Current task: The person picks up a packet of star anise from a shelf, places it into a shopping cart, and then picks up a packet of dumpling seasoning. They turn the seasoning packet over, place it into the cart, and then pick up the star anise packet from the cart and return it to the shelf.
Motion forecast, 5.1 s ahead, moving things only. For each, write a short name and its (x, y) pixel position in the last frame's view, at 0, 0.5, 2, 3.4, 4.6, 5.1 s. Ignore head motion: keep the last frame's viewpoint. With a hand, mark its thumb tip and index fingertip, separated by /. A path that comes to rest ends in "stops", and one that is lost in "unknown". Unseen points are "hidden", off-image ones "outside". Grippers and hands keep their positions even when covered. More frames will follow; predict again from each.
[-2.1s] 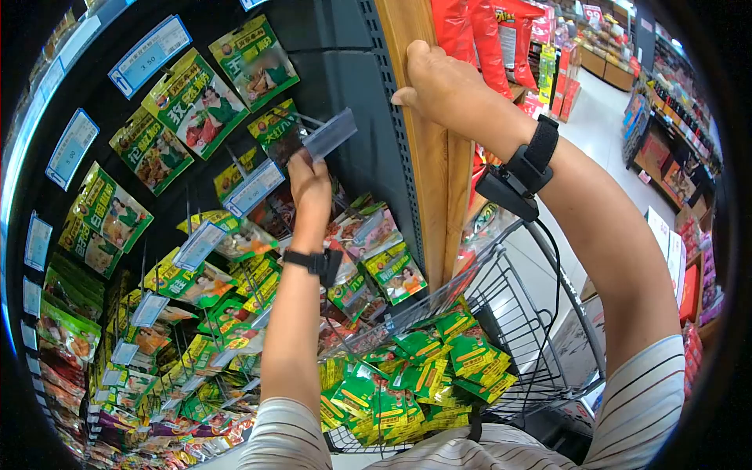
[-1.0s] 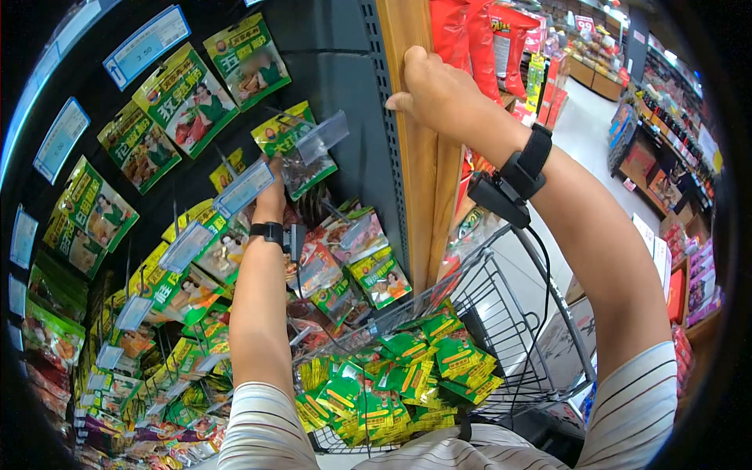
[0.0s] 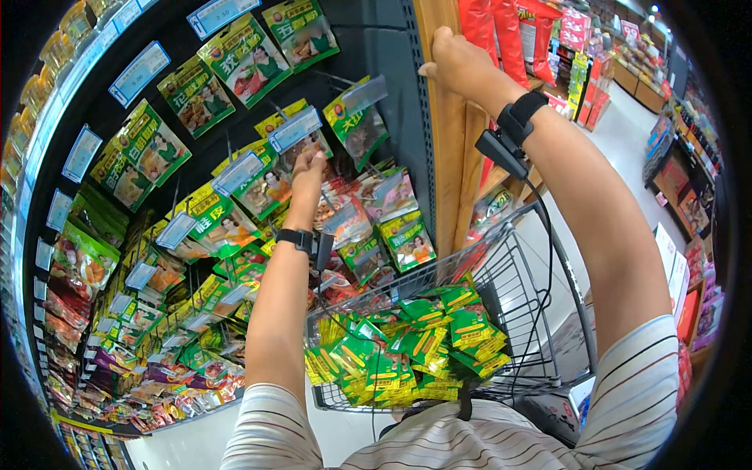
left hand: (320, 152)/(318, 152) (300, 164)/(278, 164) (306, 270)/(310, 262) (229, 379)/(234, 369) (230, 439)/(229, 432) (222, 408)/(226, 398)
right hand: (425, 68)/(445, 48) (424, 70)/(446, 50) (428, 74)/(445, 58) (391, 423)/(397, 421) (357, 419)/(361, 414) (267, 407)/(272, 399)

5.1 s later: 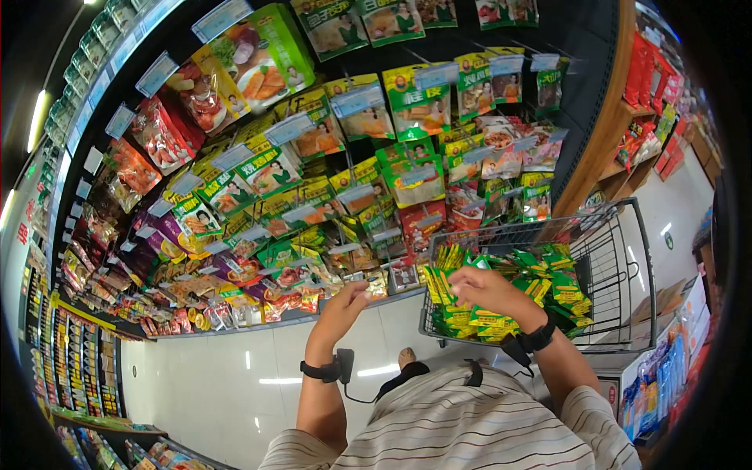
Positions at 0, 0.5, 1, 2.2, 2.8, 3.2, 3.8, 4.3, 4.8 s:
left hand: (368, 295)/(367, 287) (307, 277)/(314, 271) (283, 289)/(290, 285) (290, 289)/(297, 287) stops
right hand: (456, 288)/(452, 284) (336, 168)/(343, 155) (323, 131)/(333, 123) (327, 128)/(339, 126) (330, 129)/(342, 124) (329, 128)/(333, 133) stops

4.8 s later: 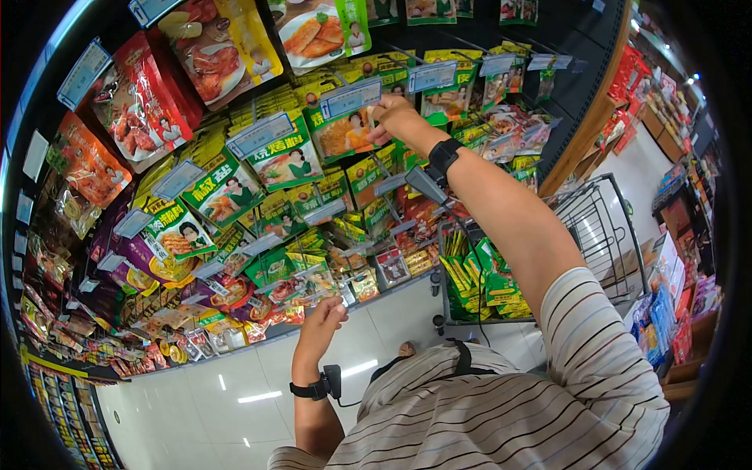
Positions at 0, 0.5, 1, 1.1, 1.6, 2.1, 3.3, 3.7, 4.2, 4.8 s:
left hand: (340, 307)/(342, 302) (341, 309)/(343, 303) (342, 309)/(344, 303) (344, 308)/(345, 303) (345, 304)/(345, 300) (350, 307)/(351, 304) (358, 305)/(359, 302) (375, 300)/(373, 296) (418, 312)/(411, 310) (473, 313)/(462, 309)
right hand: (370, 107)/(367, 109) (372, 108)/(369, 112) (372, 108)/(368, 114) (372, 109)/(368, 114) (374, 110)/(370, 112) (375, 109)/(369, 110) (387, 118)/(379, 115) (395, 183)/(385, 187) (478, 254)/(466, 258) (541, 261)/(531, 266)

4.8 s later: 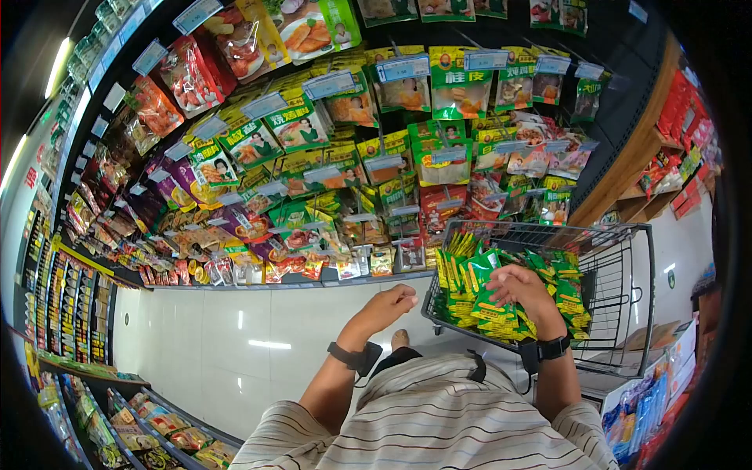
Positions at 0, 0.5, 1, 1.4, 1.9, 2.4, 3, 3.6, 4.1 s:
left hand: (416, 300)/(414, 295) (431, 311)/(426, 305) (421, 302)/(419, 296) (360, 164)/(350, 153) (347, 127)/(332, 123) (344, 128)/(334, 128) (409, 269)/(412, 272) (441, 307)/(437, 306) (466, 273)/(458, 265)
right hand: (502, 275)/(493, 278) (509, 290)/(500, 292) (508, 296)/(499, 297) (511, 278)/(502, 282) (510, 270)/(501, 272) (509, 270)/(502, 273) (516, 296)/(512, 300) (521, 334)/(516, 334) (530, 343)/(525, 345)

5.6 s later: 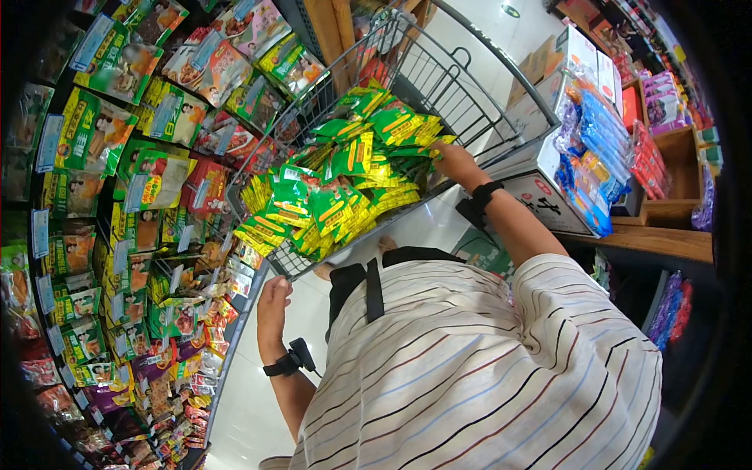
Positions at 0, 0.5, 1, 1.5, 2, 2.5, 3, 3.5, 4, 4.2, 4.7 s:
green and yellow Sichuan peppercorn packet: (419, 149) (414, 150) (422, 147) (330, 195) (236, 209) (242, 194) (241, 178) (265, 167) (239, 171) (225, 177) (219, 140)
left hand: (282, 280)/(285, 279) (285, 285)/(288, 284) (281, 265)/(280, 257) (310, 222)/(312, 206) (231, 241)/(233, 220) (232, 237)/(236, 213) (235, 226)/(236, 211) (250, 215)/(253, 194) (228, 211)/(235, 189) (218, 214)/(225, 191) (210, 179)/(214, 161)
right hand: (436, 160)/(432, 149) (433, 150)/(432, 151) (448, 123)/(443, 123) (327, 124)/(323, 129) (275, 175)/(284, 183) (273, 162)/(283, 175) (283, 172)/(276, 177) (306, 166)/(297, 171) (273, 179)/(260, 173) (255, 186)/(246, 180) (260, 127)/(257, 138)

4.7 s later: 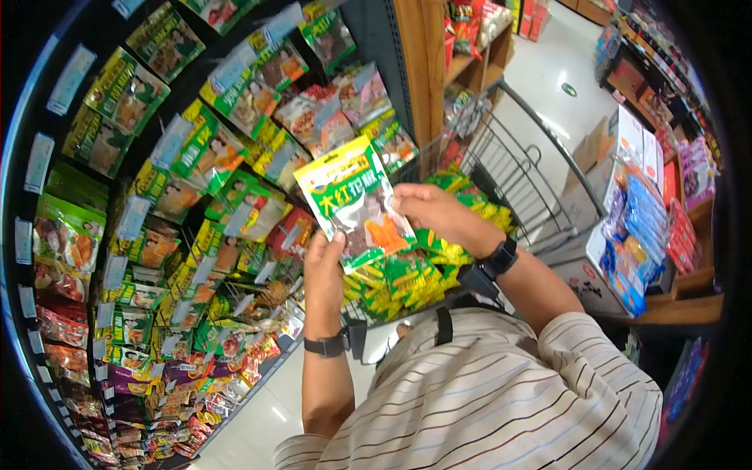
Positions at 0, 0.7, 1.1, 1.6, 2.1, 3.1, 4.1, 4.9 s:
green and yellow Sichuan peppercorn packet: (355, 204) (407, 130) (358, 117) (298, 121) (300, 112) (297, 49) (278, 48) (299, 56)
blue and white price tag holder: (282, 23) (282, 23) (282, 23) (282, 23) (284, 22) (279, 8) (286, 18) (289, 22)
left hand: (340, 234)/(343, 220) (395, 162)/(391, 155) (356, 147)/(350, 139) (304, 148)/(300, 138) (301, 135)/(299, 128) (295, 67)/(292, 61) (278, 62)/(271, 60) (341, 152)/(334, 152)
right hand: (395, 204)/(388, 212) (430, 136)/(437, 147) (405, 129)/(395, 136) (322, 25)/(324, 22) (303, 0)/(301, 6) outside outside/(299, 5) (459, 102)/(448, 110)

